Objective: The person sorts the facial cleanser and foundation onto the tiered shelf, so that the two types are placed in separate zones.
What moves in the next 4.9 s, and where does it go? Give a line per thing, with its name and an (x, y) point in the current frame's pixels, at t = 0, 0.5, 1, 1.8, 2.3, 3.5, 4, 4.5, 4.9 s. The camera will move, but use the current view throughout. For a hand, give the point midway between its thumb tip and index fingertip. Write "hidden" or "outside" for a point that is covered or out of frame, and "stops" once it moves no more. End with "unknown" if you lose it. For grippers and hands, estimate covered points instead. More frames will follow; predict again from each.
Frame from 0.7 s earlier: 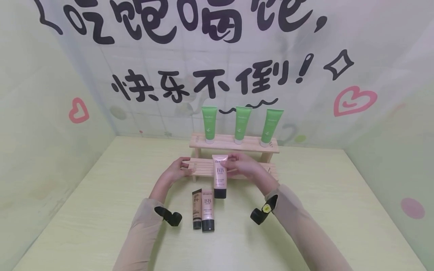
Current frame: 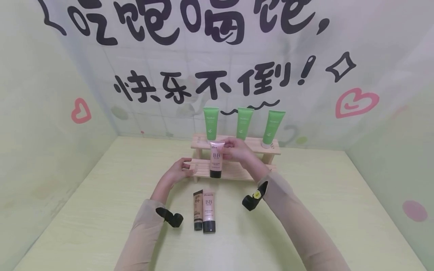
right hand: (219, 148) (217, 144) (215, 146) (214, 147) (221, 148) (217, 183) (214, 190) (209, 197) (209, 199)

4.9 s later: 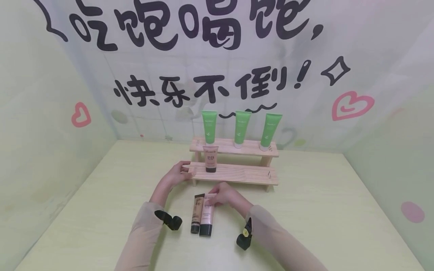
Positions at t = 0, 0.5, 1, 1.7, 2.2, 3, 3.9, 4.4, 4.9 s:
pink BB cream tube: (207, 215) (208, 214) (211, 212) (221, 204) (231, 187) (240, 166) (240, 159) stops
right hand: (208, 201) (208, 198) (210, 196) (220, 187) (230, 170) (239, 152) (241, 146) (240, 148) (240, 149)

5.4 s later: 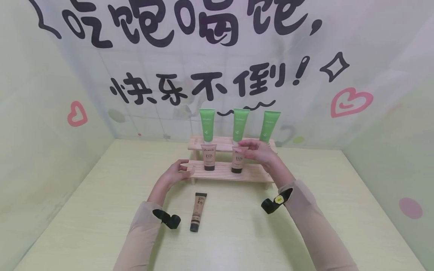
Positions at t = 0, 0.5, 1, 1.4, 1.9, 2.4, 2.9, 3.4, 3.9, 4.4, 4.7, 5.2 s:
slim tan foundation tube: (197, 212) (197, 212) (197, 212) (197, 212) (197, 212) (197, 212) (197, 212) (197, 212) (197, 212) (199, 213) (204, 210) (216, 209)
right hand: (240, 148) (245, 150) (247, 159) (248, 169) (239, 177) (225, 188) (209, 191) (200, 196) (200, 199) (205, 199) (210, 195) (219, 191)

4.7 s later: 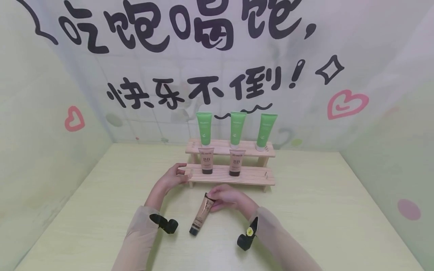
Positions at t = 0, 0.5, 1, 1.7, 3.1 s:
slim tan foundation tube: (202, 214) (214, 212) (227, 209) (247, 196) (264, 162)
right hand: (208, 199) (216, 195) (228, 190) (247, 178) (267, 147)

